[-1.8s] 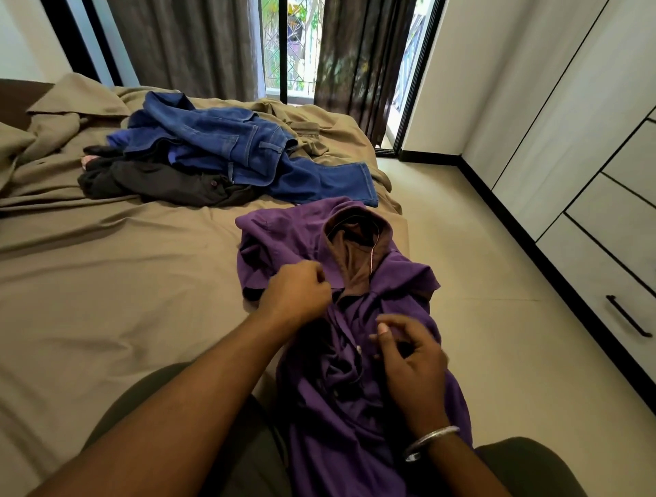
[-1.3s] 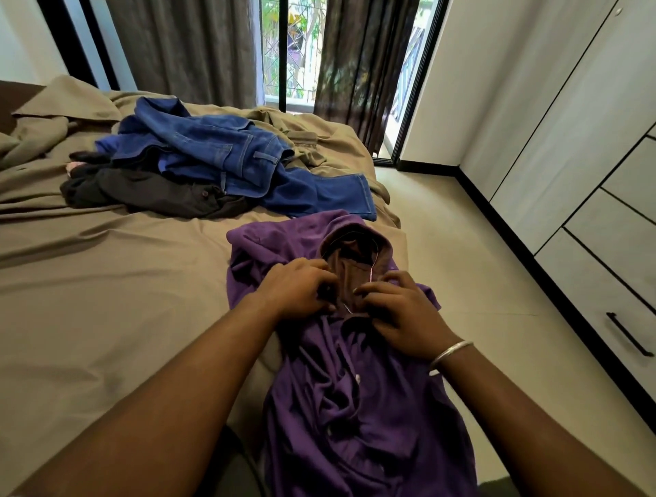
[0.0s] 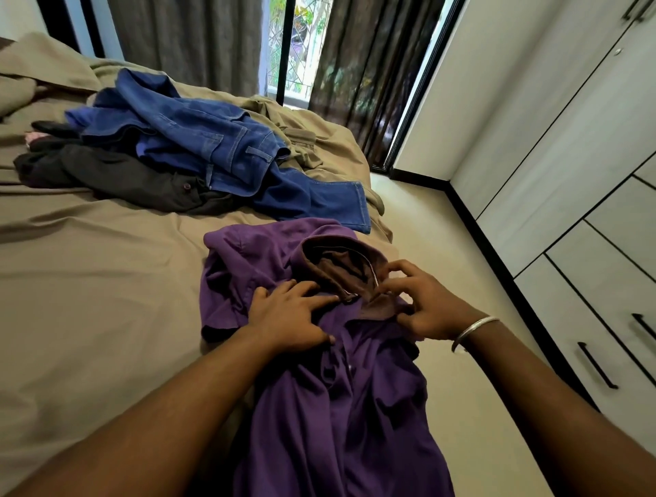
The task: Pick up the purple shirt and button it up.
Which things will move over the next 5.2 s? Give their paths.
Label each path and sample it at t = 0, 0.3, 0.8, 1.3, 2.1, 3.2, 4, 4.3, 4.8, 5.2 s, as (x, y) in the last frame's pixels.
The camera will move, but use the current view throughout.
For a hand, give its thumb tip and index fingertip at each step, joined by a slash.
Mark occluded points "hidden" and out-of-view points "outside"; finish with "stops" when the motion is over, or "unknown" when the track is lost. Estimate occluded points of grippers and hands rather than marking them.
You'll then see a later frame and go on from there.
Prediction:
purple button-up shirt: (338, 364) (338, 360) (335, 357) (335, 362) (333, 375) (338, 374) (328, 371) stops
left hand: (337, 333)/(339, 287) (322, 319)/(329, 277) (320, 318)/(325, 277) (330, 310)/(328, 301) (348, 321)/(341, 314) (345, 308)/(343, 309) (340, 310)/(340, 312) (344, 311)/(343, 315) (351, 311)/(350, 320) (336, 310)/(341, 319)
right hand: (402, 315)/(370, 299) (406, 295)/(392, 288) (385, 270)/(385, 272) (367, 281)/(367, 263) (364, 337)/(357, 334) (373, 325)/(379, 321) (356, 324)/(347, 319) (346, 331)/(350, 319) stops

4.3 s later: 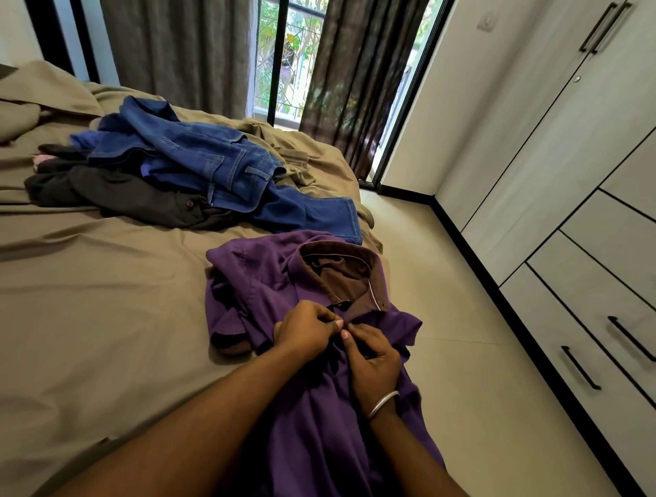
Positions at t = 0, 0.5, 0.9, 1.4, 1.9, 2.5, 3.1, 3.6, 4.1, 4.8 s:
purple button-up shirt: (328, 374) (325, 374) (328, 376) (330, 390) (332, 422) (338, 405) (338, 392) (333, 387) (338, 378) (337, 378)
left hand: (340, 316)/(340, 320) (347, 315)/(346, 324) (334, 315)/(338, 324) (333, 347)/(324, 355) (335, 395)/(331, 399) (353, 340)/(347, 341) (350, 311)/(348, 318) (347, 318)/(348, 319) (345, 310)/(353, 307) (350, 310)/(353, 304)
right hand: (343, 335)/(347, 323) (344, 334)/(346, 322) (343, 333)/(345, 323) (352, 351)/(342, 358) (355, 389)/(376, 383) (383, 367)/(365, 353) (366, 343)/(359, 326) (363, 347)/(357, 336) (373, 325)/(366, 323) (354, 317)/(355, 306)

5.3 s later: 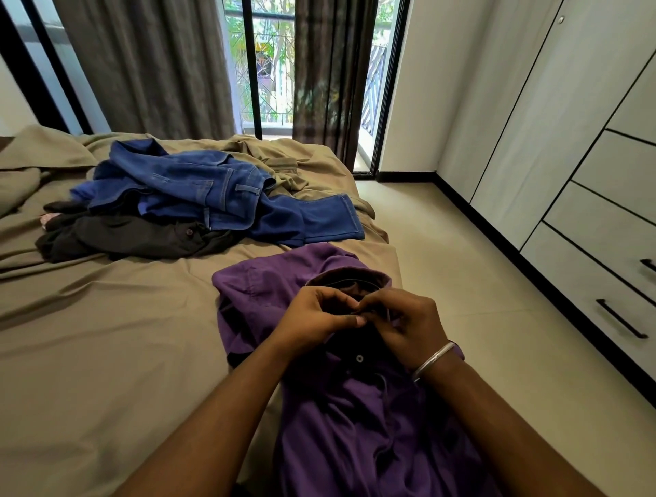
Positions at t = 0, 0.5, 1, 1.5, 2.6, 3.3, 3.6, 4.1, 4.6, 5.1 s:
purple button-up shirt: (354, 374) (359, 378) (353, 382) (353, 389) (356, 389) (374, 350) (370, 364) (374, 370) (380, 376) (467, 336)
left hand: (362, 322)/(362, 308) (361, 322)/(357, 305) (359, 332)/(362, 321) (364, 341)/(367, 332) (368, 340)/(371, 329) (368, 328)/(369, 319) (356, 341)/(359, 329) (373, 337)/(361, 334) (364, 347)/(356, 334) (435, 324)/(415, 305)
right hand: (366, 310)/(361, 304) (367, 321)/(363, 308) (367, 338)/(367, 325) (373, 345)/(368, 341) (371, 345)/(372, 340) (372, 338)/(377, 323) (367, 344)/(369, 328) (368, 344)/(371, 332) (366, 338)/(363, 328) (427, 298)/(429, 305)

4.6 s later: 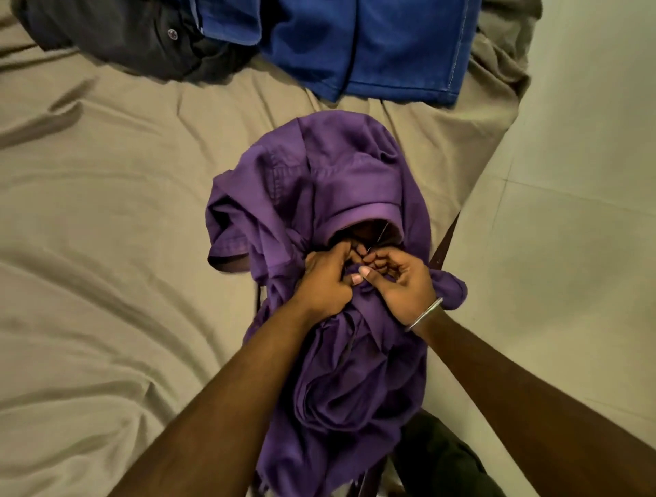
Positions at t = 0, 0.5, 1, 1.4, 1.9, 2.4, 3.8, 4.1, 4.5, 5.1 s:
purple button-up shirt: (348, 318) (351, 470) hidden hidden hidden hidden hidden hidden hidden hidden
left hand: (356, 275)/(358, 255) (333, 429)/(331, 391) unknown
right hand: (360, 271)/(363, 260) (330, 417)/(333, 418) unknown

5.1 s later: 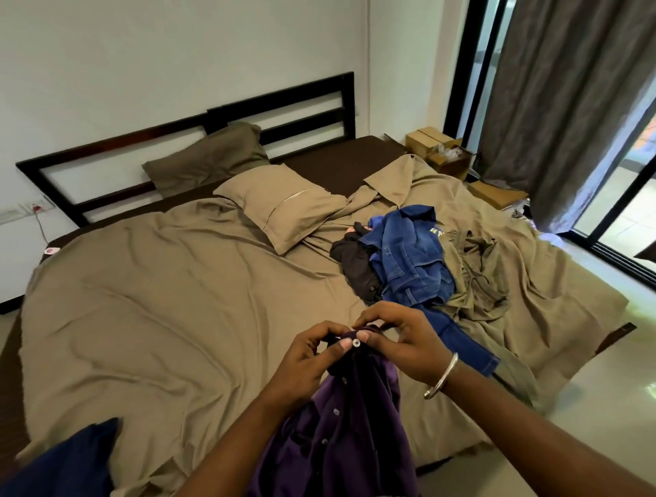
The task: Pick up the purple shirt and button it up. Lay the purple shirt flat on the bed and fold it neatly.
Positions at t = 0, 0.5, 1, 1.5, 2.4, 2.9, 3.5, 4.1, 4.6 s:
purple button-up shirt: (346, 430) (381, 399) (366, 368) (319, 310) (182, 303) (195, 308) (180, 351) outside (280, 468)
left hand: (349, 340)/(354, 341) (357, 321)/(364, 322) (270, 322)/(276, 317) (251, 258)/(261, 240) outside outside outside outside (160, 411)/(163, 408)
right hand: (359, 330)/(356, 324) (390, 321)/(374, 315) (365, 228)/(341, 224) (262, 144)/(239, 137) (247, 65)/(210, 69) (262, 87)/(247, 71) (279, 116)/(281, 130) (346, 388)/(326, 384) (313, 341)/(315, 347)

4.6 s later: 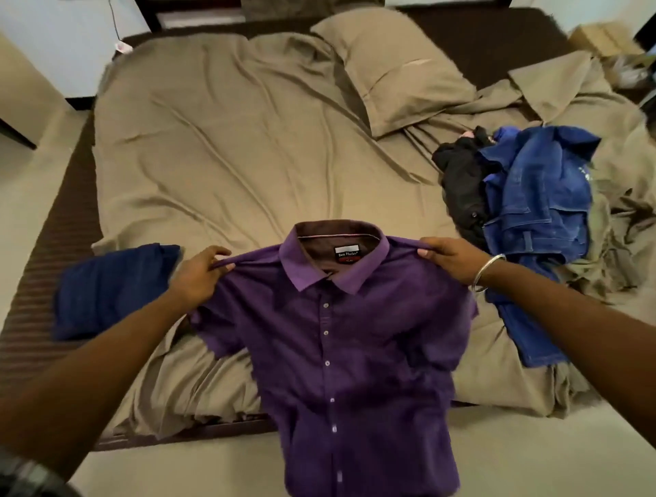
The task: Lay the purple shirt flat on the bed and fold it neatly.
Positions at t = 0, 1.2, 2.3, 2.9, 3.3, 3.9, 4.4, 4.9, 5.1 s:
purple button-up shirt: (343, 364) (323, 291) (348, 292) (354, 277) (366, 282) (367, 292) (363, 293) (364, 299) (352, 292)
left hand: (231, 262)/(232, 260) (252, 211)/(245, 201) (382, 257)/(375, 234) (433, 272)/(427, 266) (441, 270)/(433, 269) (447, 281)/(434, 278) (451, 277)/(432, 273) (400, 296)/(399, 286) (358, 317)/(354, 296)
right hand: (417, 253)/(413, 260) (374, 198)/(389, 193) (463, 234)/(473, 231) (423, 337)/(431, 344) (442, 362)/(436, 364) (463, 382)/(452, 395) (470, 413)/(457, 424) (450, 363)/(455, 359) (412, 336)/(427, 316)

